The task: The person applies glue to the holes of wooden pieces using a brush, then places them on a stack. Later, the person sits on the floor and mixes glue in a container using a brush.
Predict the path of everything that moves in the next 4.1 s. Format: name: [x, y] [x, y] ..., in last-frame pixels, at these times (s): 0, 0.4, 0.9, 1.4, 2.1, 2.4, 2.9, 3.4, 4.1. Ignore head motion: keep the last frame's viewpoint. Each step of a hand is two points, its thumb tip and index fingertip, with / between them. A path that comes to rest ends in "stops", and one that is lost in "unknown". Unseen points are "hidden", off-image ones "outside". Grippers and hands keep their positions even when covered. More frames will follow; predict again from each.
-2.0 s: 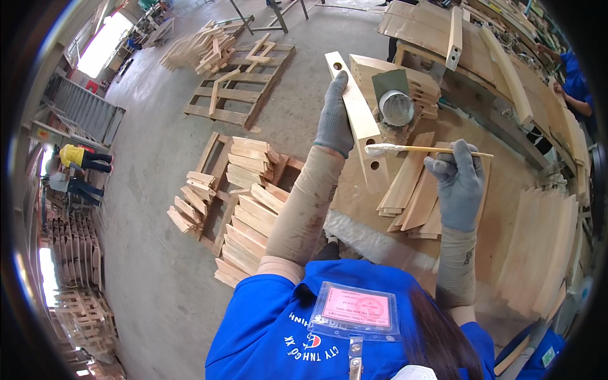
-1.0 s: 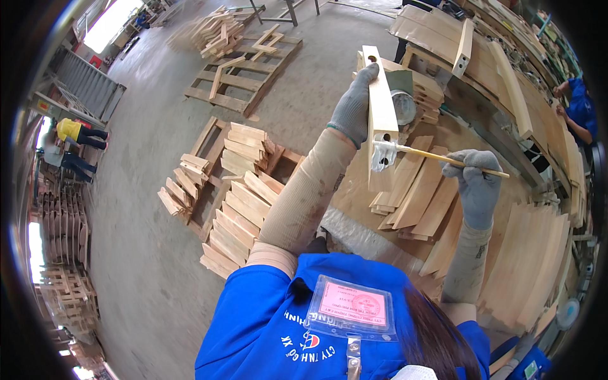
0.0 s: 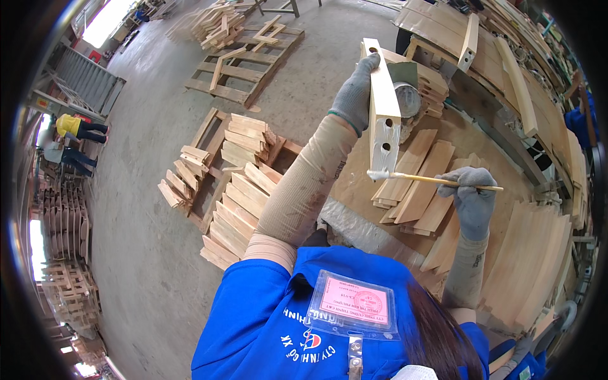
thin wooden glue brush: [435, 180] [439, 170] [468, 160] [451, 157] [454, 161] [472, 157] [461, 141] [474, 155] [498, 174]
wooden piece with drilled holes: [383, 100] [382, 100] [370, 99] [369, 91] [373, 87] [372, 87] [375, 87] [376, 84] [431, 34]
left hand: [376, 55]/[386, 69] [376, 55]/[386, 69] [362, 56]/[366, 63] [359, 46]/[351, 47] [364, 43]/[356, 45] [363, 42]/[358, 46] [368, 42]/[360, 43] [368, 37]/[371, 46] [450, 11]/[447, 16]
right hand: [463, 187]/[462, 181] [470, 179]/[464, 174] [489, 172]/[487, 160] [450, 160]/[453, 154] [454, 155]/[449, 152] [488, 156]/[483, 152] [461, 134]/[456, 130] [491, 167]/[488, 155] [500, 189]/[495, 182]

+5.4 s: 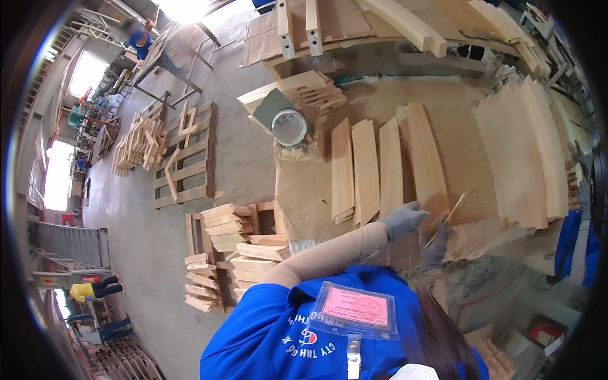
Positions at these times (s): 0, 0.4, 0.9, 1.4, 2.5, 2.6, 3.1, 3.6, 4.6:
thin wooden glue brush: [447, 218] [450, 219] [473, 215] [432, 189] [306, 126] [308, 134] [326, 141] [332, 148] [326, 129]
wooden piece with drilled holes: [366, 171] [366, 171] [366, 171] [367, 170] [266, 118] [272, 122] [276, 119] [275, 118] [229, 151]
long curved wooden slat: [428, 161] [429, 160] [446, 166] [433, 158] stops
left hand: [427, 221]/[425, 212] [427, 218]/[415, 206] [436, 221]/[426, 206] [378, 167]/[348, 138] [260, 121]/[269, 112] [267, 124]/[272, 113] [272, 132]/[271, 116] [273, 129]/[272, 117] [213, 147]/[220, 139]
right hand: [425, 230]/[437, 220] [423, 232]/[440, 220] [457, 221]/[467, 211] [417, 203]/[425, 189] [297, 124]/[304, 125] [300, 132]/[304, 132] [323, 138]/[321, 136] [336, 144]/[329, 143] [330, 125]/[328, 123]

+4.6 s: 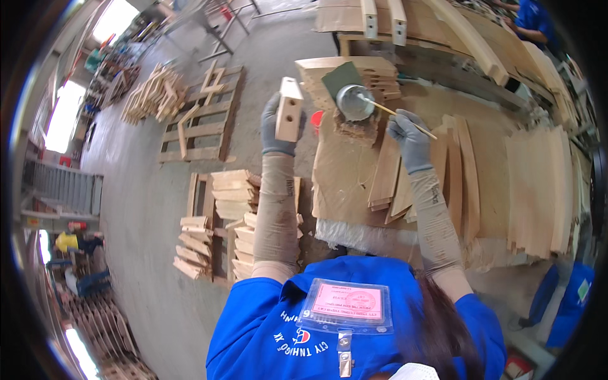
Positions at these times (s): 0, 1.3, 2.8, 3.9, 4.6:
thin wooden glue brush: [397, 116] [405, 128] [410, 157] [411, 165] [438, 147]
wooden piece with drilled holes: [290, 109] [332, 116] [331, 119] [324, 116] [316, 117]
left hand: [277, 99]/[287, 93] [306, 87]/[331, 97] [302, 93]/[330, 96] [295, 90]/[315, 96] [287, 98]/[300, 92]
right hand: [403, 114]/[399, 111] [434, 124]/[426, 115] [439, 157]/[433, 154] [434, 163]/[427, 157] [429, 146]/[425, 135]

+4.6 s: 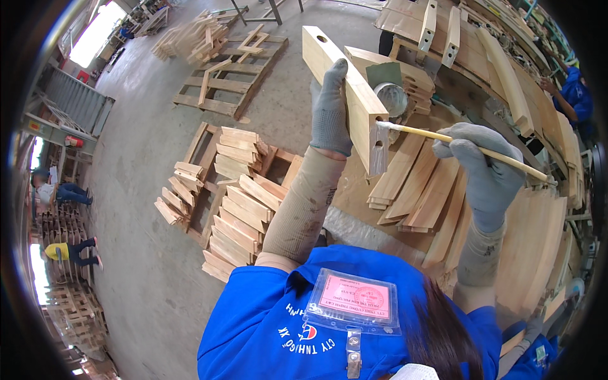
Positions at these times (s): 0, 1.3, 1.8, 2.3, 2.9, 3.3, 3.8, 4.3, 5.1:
thin wooden glue brush: [464, 144] [465, 155] [466, 137] [457, 153] [502, 147] [496, 167] [482, 163] [477, 204] [455, 230]
wooden piece with drilled holes: [351, 95] [355, 85] [358, 85] [353, 74] [406, 29] [420, 4] [416, 15] [414, 24] [414, 24]
left hand: [337, 65]/[348, 67] [335, 58]/[341, 59] [340, 57]/[343, 58] [331, 51]/[338, 52] [368, 17]/[386, 28] outside/[400, 5] [396, 3]/[397, 9] [388, 12]/[389, 9] [412, 200]/[432, 177]
right hand: [456, 141]/[455, 131] [477, 149]/[471, 142] [455, 128]/[451, 122] [469, 161]/[468, 151] [521, 172]/[517, 158] [501, 174]/[489, 166] [483, 166]/[476, 158] [462, 202]/[470, 197] [432, 235]/[451, 222]

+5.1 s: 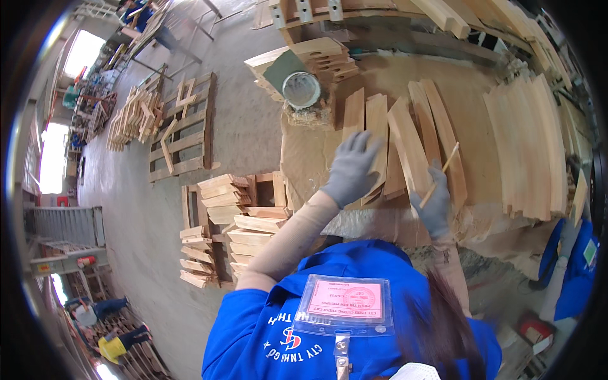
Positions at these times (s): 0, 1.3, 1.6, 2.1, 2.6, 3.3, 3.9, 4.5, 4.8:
thin wooden glue brush: [439, 176] [339, 89] [344, 108] [340, 119] [346, 94] [347, 89] [342, 91] [328, 75] [331, 74]
wooden piece with drilled holes: [374, 142] [298, 71] [302, 71] [296, 68] [236, 93] [253, 94] [260, 93] [271, 81] [277, 79]
left hand: [375, 172]/[382, 139] [289, 86]/[285, 71] [293, 98]/[282, 77] [294, 94]/[281, 77] [231, 84]/[243, 82] [230, 75]/[246, 74] [235, 72]/[247, 72] [239, 58]/[257, 60] [239, 53]/[262, 58]
right hand: [417, 193]/[430, 170] [332, 91]/[335, 92] [338, 107]/[338, 106] [339, 115]/[333, 114] [353, 89]/[349, 92] [355, 79]/[353, 88] [351, 86]/[346, 84] [350, 59]/[341, 63] [354, 60]/[341, 57]

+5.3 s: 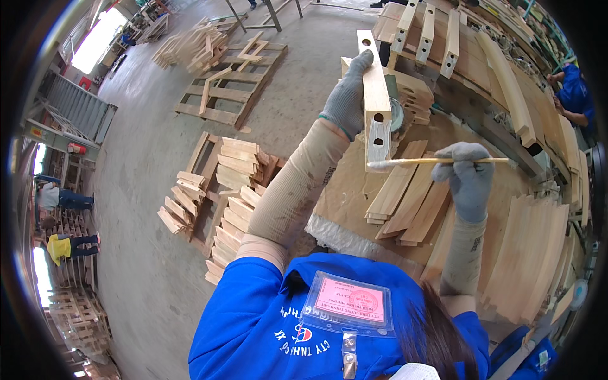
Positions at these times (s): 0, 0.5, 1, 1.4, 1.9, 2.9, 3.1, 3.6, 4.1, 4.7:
thin wooden glue brush: [437, 161] [431, 153] [437, 144] [442, 147] [434, 154] [450, 148] [450, 141] [438, 144] [453, 138] [441, 149]
wooden piece with drilled holes: [375, 93] [373, 98] [375, 98] [375, 97] [369, 93] [359, 91] [359, 89] [355, 83] [353, 88] [359, 93]
left hand: [368, 52]/[384, 74] [364, 55]/[379, 76] [369, 54]/[382, 73] [369, 52]/[384, 72] [359, 52]/[374, 68] [346, 51]/[362, 64] [348, 50]/[360, 64] [350, 48]/[345, 59] [344, 50]/[352, 61] [351, 56]/[363, 67]
right hand: [458, 157]/[455, 152] [448, 162]/[448, 156] [454, 152]/[452, 147] [458, 156]/[458, 152] [453, 164]/[453, 157] [467, 158]/[462, 147] [455, 146]/[453, 134] [424, 136]/[424, 128] [468, 139]/[462, 132] [441, 145]/[437, 140]

